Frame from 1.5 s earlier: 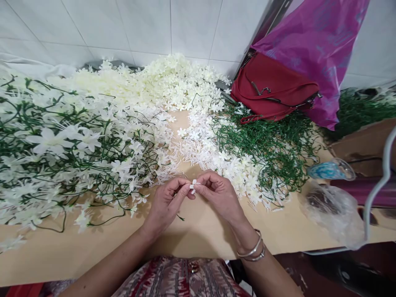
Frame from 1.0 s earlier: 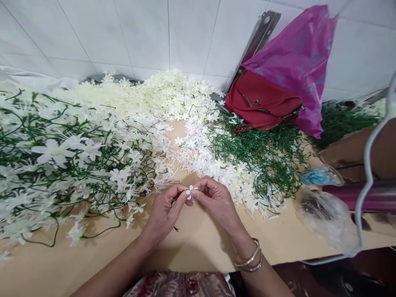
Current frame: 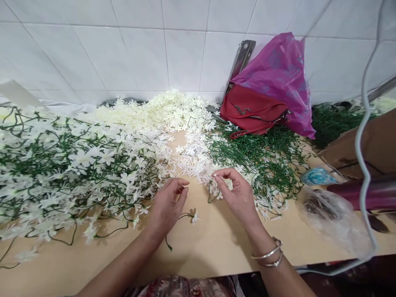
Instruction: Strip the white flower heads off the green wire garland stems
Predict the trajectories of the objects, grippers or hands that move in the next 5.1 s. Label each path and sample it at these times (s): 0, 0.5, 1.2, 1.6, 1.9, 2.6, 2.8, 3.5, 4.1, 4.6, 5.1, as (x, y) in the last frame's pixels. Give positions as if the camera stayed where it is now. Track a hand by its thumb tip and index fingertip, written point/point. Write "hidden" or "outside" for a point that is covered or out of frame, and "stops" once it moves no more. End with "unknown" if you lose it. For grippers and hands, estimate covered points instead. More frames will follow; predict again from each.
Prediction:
green wire stem: (174, 223) (174, 223) (174, 223) (174, 223) (174, 223) (174, 223) (174, 223) (174, 223) (174, 223) (175, 215) (192, 217)
white flower head: hidden (185, 159) (199, 166) (207, 175) (205, 176) (207, 180) (207, 180) (208, 182) (210, 182) (217, 181) (217, 180)
left hand: (184, 188)/(188, 185) (181, 162)/(186, 161) (198, 160)/(194, 165) (206, 175)/(202, 176) (205, 177)/(203, 175) (206, 187)/(210, 179) (205, 187)/(209, 180) (203, 186)/(201, 176) (195, 193)/(199, 189) (170, 247)/(178, 249) (177, 201)/(182, 206)
right hand: (217, 176)/(215, 178) (219, 179)/(218, 179) (218, 176)/(214, 178) (214, 179)/(211, 181) (212, 181)/(208, 182) (207, 180)/(207, 177) (206, 180)/(208, 174) (210, 182)/(209, 182) (212, 183)/(213, 182) (217, 180)/(220, 182) (217, 178)/(220, 181)

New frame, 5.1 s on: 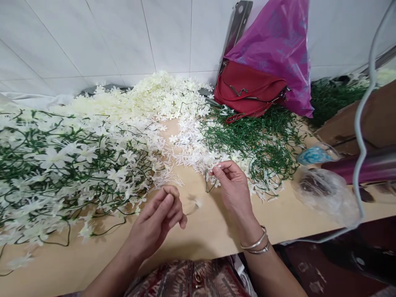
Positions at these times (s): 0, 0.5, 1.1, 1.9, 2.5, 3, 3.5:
green wire stem: (186, 214) (177, 209) (177, 210) (179, 210) (180, 209) (180, 209) (183, 210)
white flower head: (199, 203) (196, 225) (194, 228) (199, 224) (198, 228) stops
white flower head: (213, 168) (200, 178) (190, 189) (188, 189) (190, 190) (188, 192) (191, 190)
left hand: (172, 194)/(178, 199) (186, 188)/(184, 190) (183, 189)/(186, 192) (184, 189)/(186, 191) (185, 193)/(187, 196) (185, 192)/(187, 198) (185, 193)/(189, 195)
right hand: (214, 167)/(217, 169) (201, 176)/(202, 179) (190, 188)/(193, 191) (187, 187)/(190, 191) (189, 189)/(192, 191) (187, 189)/(190, 192) (191, 188)/(193, 189)

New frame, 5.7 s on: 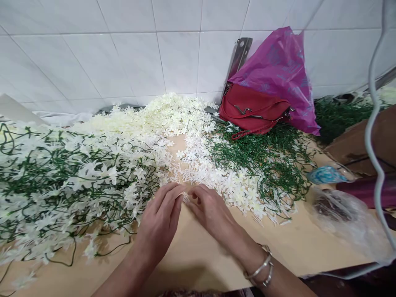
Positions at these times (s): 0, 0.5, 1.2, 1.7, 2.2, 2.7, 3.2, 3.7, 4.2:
white flower head: hidden hidden hidden (194, 155) (204, 173) (206, 173) (205, 181) (206, 180) (225, 172)
left hand: (180, 196)/(187, 187) (182, 184)/(186, 176) (188, 158)/(195, 153) (194, 155)/(194, 157) (206, 173)/(198, 174) (203, 178)/(204, 171) (200, 180)/(199, 171) (201, 181)/(201, 179) (186, 161)/(188, 155)
right hand: (189, 201)/(190, 204) (201, 183)/(196, 187) (217, 174)/(212, 176) (216, 173)/(212, 175) (210, 175)/(209, 177) (208, 177)/(206, 178) (206, 179)/(208, 181) (208, 178)/(213, 178) (226, 170)/(228, 174)

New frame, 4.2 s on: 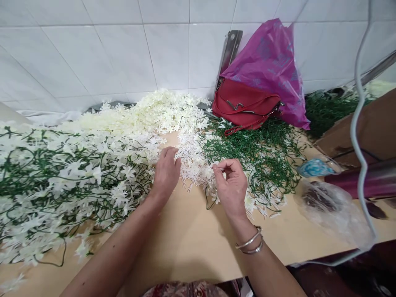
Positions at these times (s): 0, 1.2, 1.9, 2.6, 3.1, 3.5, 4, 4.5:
white flower head: (215, 167) (210, 167) (215, 164) (222, 162) stops
white flower head: hidden (189, 168) (200, 201) (203, 200) (185, 209) stops
left hand: (177, 158)/(180, 151) (185, 166)/(182, 165) (185, 169)/(180, 169) (200, 200)/(199, 201) (188, 185)/(188, 188) (182, 182)/(184, 177) (201, 143)/(199, 147) (200, 137)/(200, 136)
right hand: (216, 165)/(218, 169) (212, 165)/(212, 168) (215, 163)/(219, 163) (222, 161)/(226, 160) (226, 159)/(232, 158) (224, 159)/(230, 159) stops

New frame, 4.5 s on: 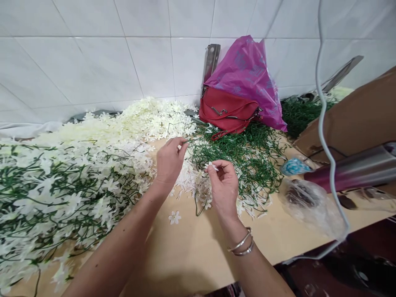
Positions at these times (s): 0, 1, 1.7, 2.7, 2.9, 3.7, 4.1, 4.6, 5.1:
white flower head: (210, 167) (207, 168) (204, 169) (174, 193) (173, 195) (174, 197) (174, 199) (170, 201) (167, 198)
green wire stem: (189, 142) (170, 157) (167, 170) (162, 227) (162, 228) (164, 228) (164, 230) (165, 225) (155, 238)
left hand: (187, 144)/(187, 143) (173, 156)/(172, 153) (163, 150)/(165, 145) (170, 197)/(170, 199) (170, 197)/(170, 202) (171, 199)/(172, 203) (170, 200)/(172, 205) (169, 200)/(170, 205) (161, 204)/(162, 207)
right hand: (210, 165)/(214, 165) (206, 167)/(210, 165) (203, 168)/(207, 167) (172, 193)/(180, 190) (171, 195)/(179, 192) (170, 197)/(174, 192) (170, 198)/(175, 198) (169, 198)/(174, 201) (179, 191)/(180, 187)

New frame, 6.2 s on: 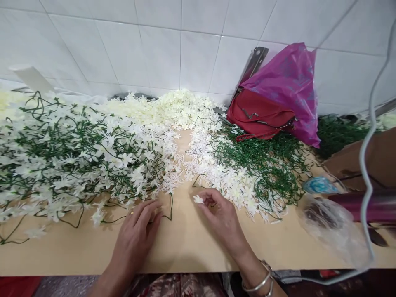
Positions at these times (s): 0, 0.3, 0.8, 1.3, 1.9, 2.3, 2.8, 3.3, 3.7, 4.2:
white flower head: (198, 200) (188, 211) (183, 198) (187, 177) (196, 174) (201, 179) (201, 178) (202, 178) (198, 177) (203, 181)
left hand: (158, 213)/(160, 207) (187, 205)/(191, 203) (187, 196)/(184, 190) (190, 174)/(183, 176) (196, 173)/(194, 175) (198, 179)/(199, 180) (197, 180)/(199, 180) (198, 181)/(201, 179) (194, 180)/(194, 175) (152, 220)/(154, 217)
right hand: (200, 202)/(198, 199) (192, 213)/(184, 217) (199, 174)/(191, 174) (208, 173)/(206, 175) (201, 183)/(204, 189) (198, 184)/(202, 191) (198, 181)/(202, 188) (199, 181)/(201, 187) (200, 179)/(202, 181) (202, 183)/(205, 184)

